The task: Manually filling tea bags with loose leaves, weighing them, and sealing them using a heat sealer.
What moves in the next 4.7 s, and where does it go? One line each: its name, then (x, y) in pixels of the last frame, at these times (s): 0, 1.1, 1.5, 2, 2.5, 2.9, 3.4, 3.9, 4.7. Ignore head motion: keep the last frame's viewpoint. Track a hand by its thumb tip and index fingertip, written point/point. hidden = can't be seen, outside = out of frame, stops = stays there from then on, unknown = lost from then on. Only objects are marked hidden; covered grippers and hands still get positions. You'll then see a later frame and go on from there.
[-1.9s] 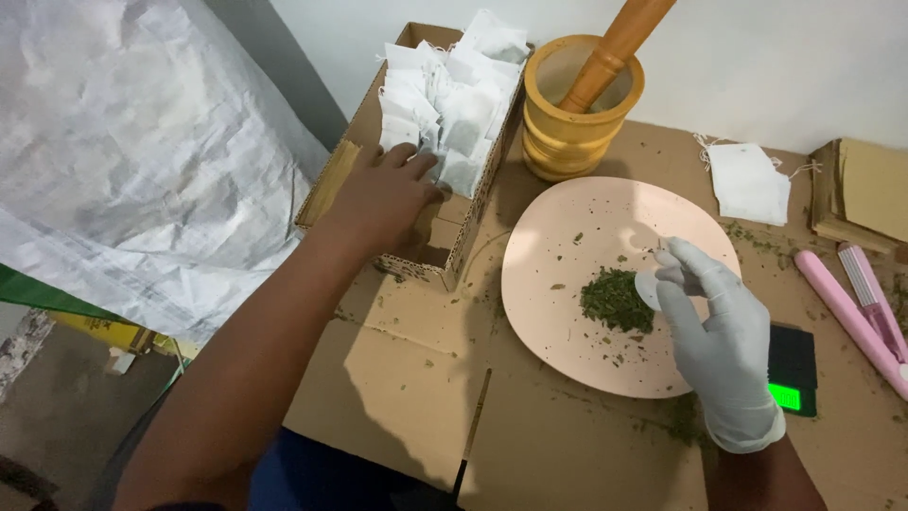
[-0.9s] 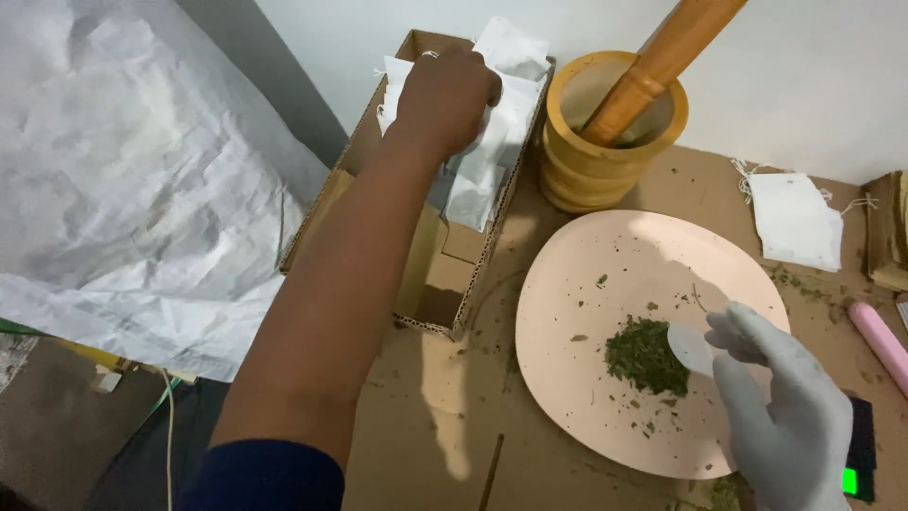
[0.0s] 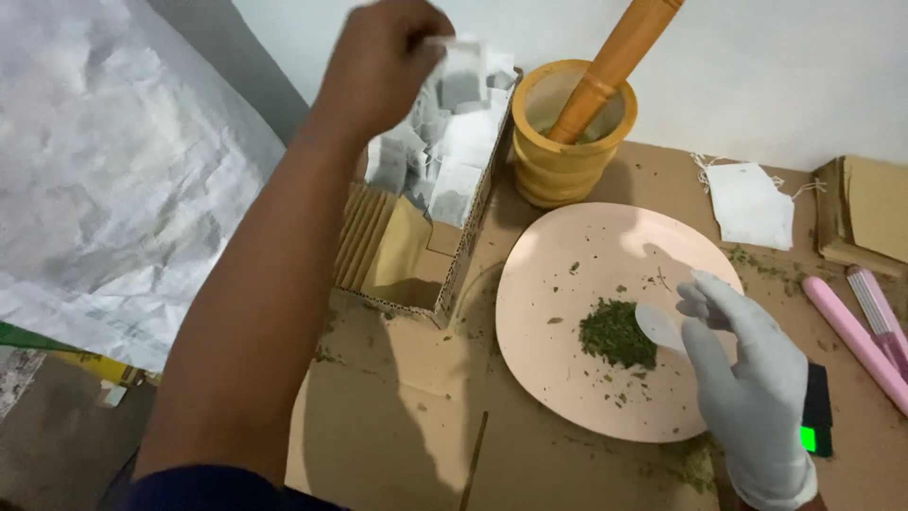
white filled tea bag: (461, 77) (625, 322) (625, 320) (630, 324) (651, 341) (761, 343) (625, 328) (629, 331) (634, 337)
left hand: (436, 46)/(449, 39) (625, 341)/(609, 274) (623, 337)/(617, 287) (626, 334)/(620, 322) (633, 345)/(635, 332) (650, 377)/(644, 327) (619, 332)/(616, 321) (627, 340)/(620, 325) (632, 348)/(625, 326)
right hand: (695, 319)/(698, 276) (648, 337)/(653, 309) (644, 332)/(647, 309) (790, 318)/(793, 283) (655, 356)/(658, 319) (760, 348)/(773, 326) (725, 339)/(727, 302) (866, 474)/(887, 443) (841, 466)/(834, 441)

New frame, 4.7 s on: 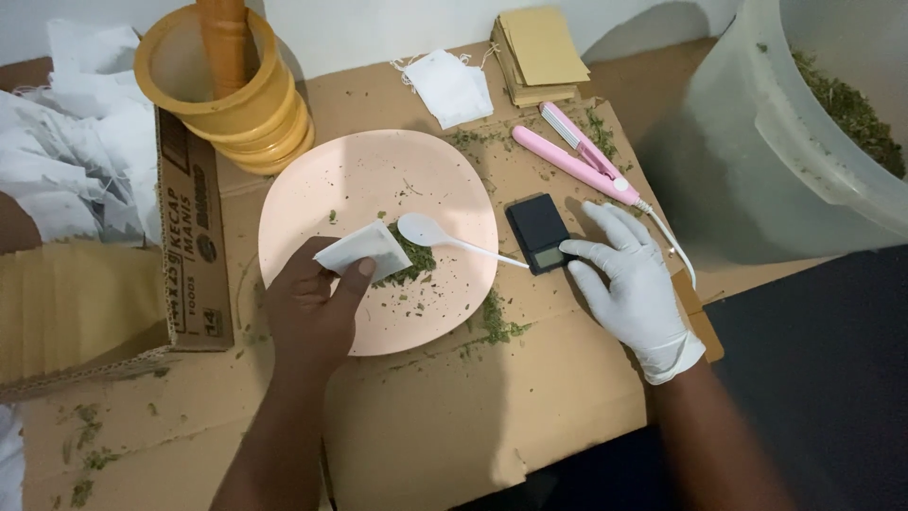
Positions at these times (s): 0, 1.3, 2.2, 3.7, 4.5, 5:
white filled tea bag: (367, 253) (371, 253) (388, 261) (556, 197) (450, 278) (438, 308)
left hand: (368, 263)/(357, 247) (369, 260)/(362, 249) (388, 272)/(379, 255) (381, 270)/(373, 238) (406, 290)/(419, 269) (421, 319)/(403, 255)
right hand: (573, 261)/(560, 246) (588, 246)/(572, 220) (467, 275)/(458, 234) (581, 215)/(583, 181) (494, 287)/(482, 253) (476, 308)/(455, 257)

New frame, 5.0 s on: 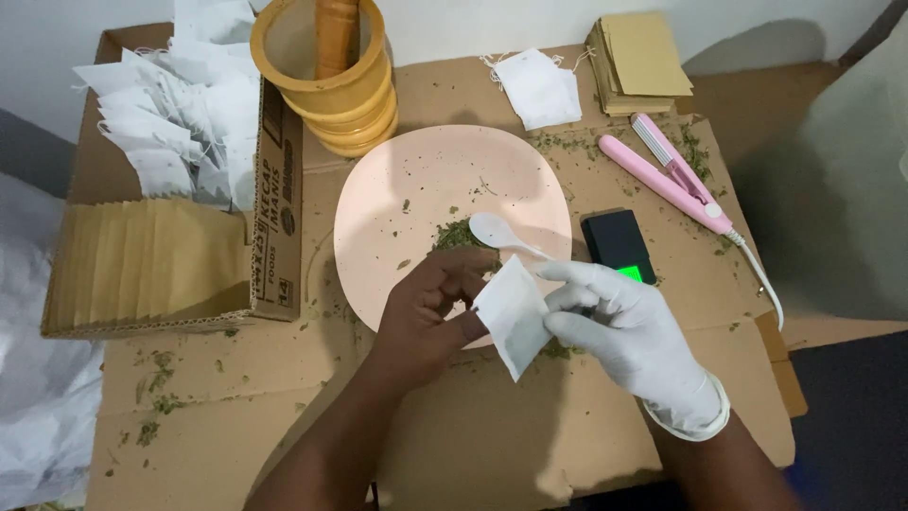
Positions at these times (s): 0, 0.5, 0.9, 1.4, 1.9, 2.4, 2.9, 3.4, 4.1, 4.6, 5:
white filled tea bag: (512, 315) (487, 349) (490, 322) (500, 302) (491, 300) (624, 223) (633, 222) (621, 231) stops
left hand: (495, 324)/(485, 257) (477, 315)/(490, 314) (482, 300)/(490, 295) (481, 307)/(477, 258) (489, 301)/(479, 259) (464, 276)/(461, 237) (465, 276)/(462, 237) (466, 279)/(461, 236) (458, 270)/(454, 228) stops
right hand: (551, 322)/(537, 266) (561, 302)/(540, 277) (506, 348)/(502, 297) (527, 327)/(519, 333) (524, 325)/(507, 309) (635, 247)/(628, 242) (650, 244)/(653, 227) (637, 245)/(646, 229) (687, 228)/(681, 214) stops

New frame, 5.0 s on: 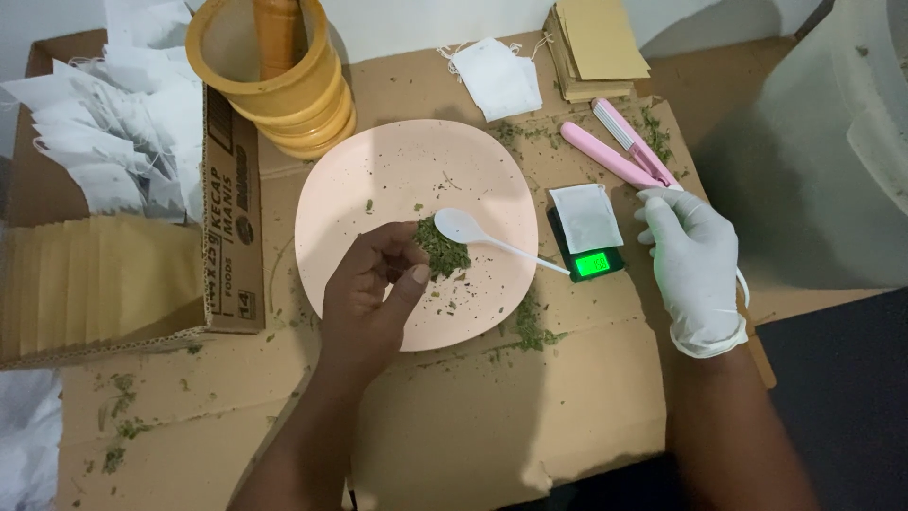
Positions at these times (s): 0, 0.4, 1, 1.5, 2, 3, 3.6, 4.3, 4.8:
white filled tea bag: (586, 219) (586, 219) (586, 219) (591, 210) (480, 230) (351, 243) (377, 250) (389, 246) (393, 229)
white plastic spoon: (494, 241) (494, 241) (494, 241) (494, 241) (488, 241) (478, 241) (454, 212) (426, 236) (435, 207)
left hand: (419, 272)/(411, 226) (420, 273)/(413, 230) (420, 271)/(415, 229) (421, 270)/(414, 228) (426, 269)/(415, 219) (331, 235)/(330, 235) (354, 239)/(361, 232) (370, 254)/(374, 212) (381, 263)/(362, 212)
right hand: (650, 204)/(643, 195) (647, 205)/(639, 198) (620, 216)/(626, 197) (619, 221)/(629, 190) (508, 256)/(527, 219) (484, 255)/(496, 240) (486, 231)/(490, 225) (458, 211)/(469, 249) (520, 198)/(498, 231)

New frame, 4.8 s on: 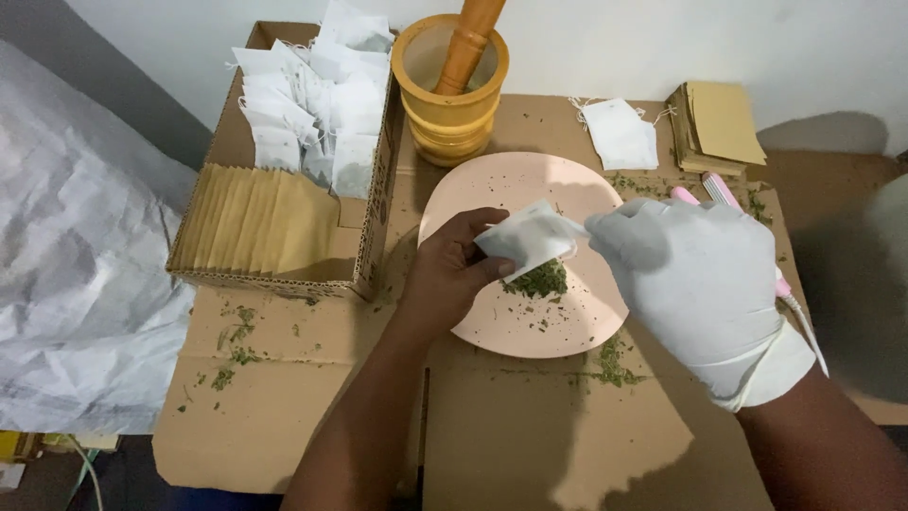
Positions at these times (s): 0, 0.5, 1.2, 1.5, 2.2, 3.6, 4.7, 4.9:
white filled tea bag: (528, 240) (535, 246) (533, 247) (529, 248) (534, 246) (506, 246) (505, 243) (518, 245)
white plastic spoon: (580, 230) (590, 247) (586, 247) (577, 250) (586, 245) (594, 243) (593, 260) (593, 260)
left hand: (510, 267)/(503, 220) (513, 270)/(511, 224) (510, 270)/(509, 227) (512, 271)/(509, 228) (511, 269)/(515, 233) (486, 241)/(488, 216) (483, 225)/(485, 228) (493, 229)/(497, 230)
right hand: (662, 239)/(635, 263) (617, 247)/(592, 250) (592, 248)/(585, 245) (583, 254)/(578, 246) (595, 251)/(585, 245) (603, 246)/(592, 239) (553, 260)/(544, 242) (543, 255)/(538, 245)

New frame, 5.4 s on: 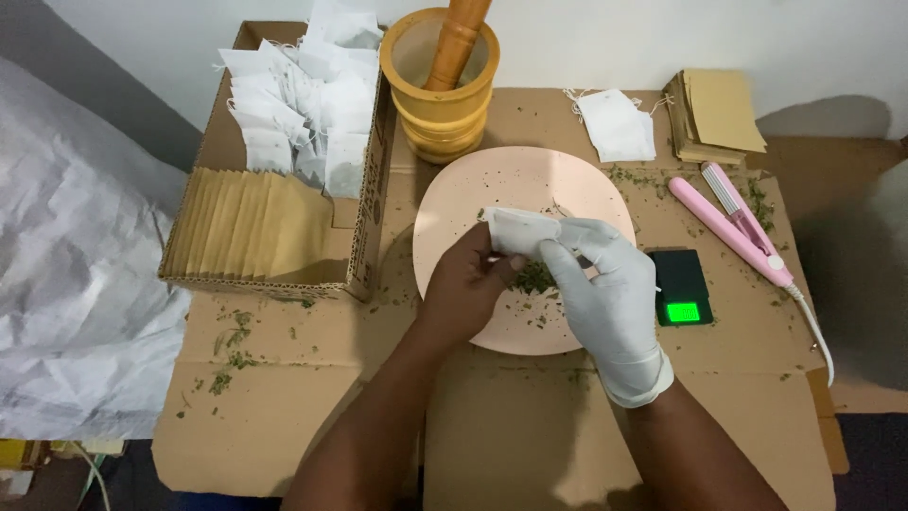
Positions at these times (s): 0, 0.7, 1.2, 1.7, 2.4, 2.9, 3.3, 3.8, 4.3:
white filled tea bag: (522, 234) (510, 237) (505, 237) stops
left hand: (523, 253)/(524, 231) (516, 248)/(512, 226) (512, 247)/(506, 225) stops
right hand: (549, 237)/(547, 226) (586, 246)/(580, 223) (735, 278)/(705, 259) (727, 274)/(687, 267) (720, 275)/(687, 267) (720, 275)/(688, 266) (726, 281)/(744, 241) (714, 304)/(728, 245) (711, 303)/(722, 243)

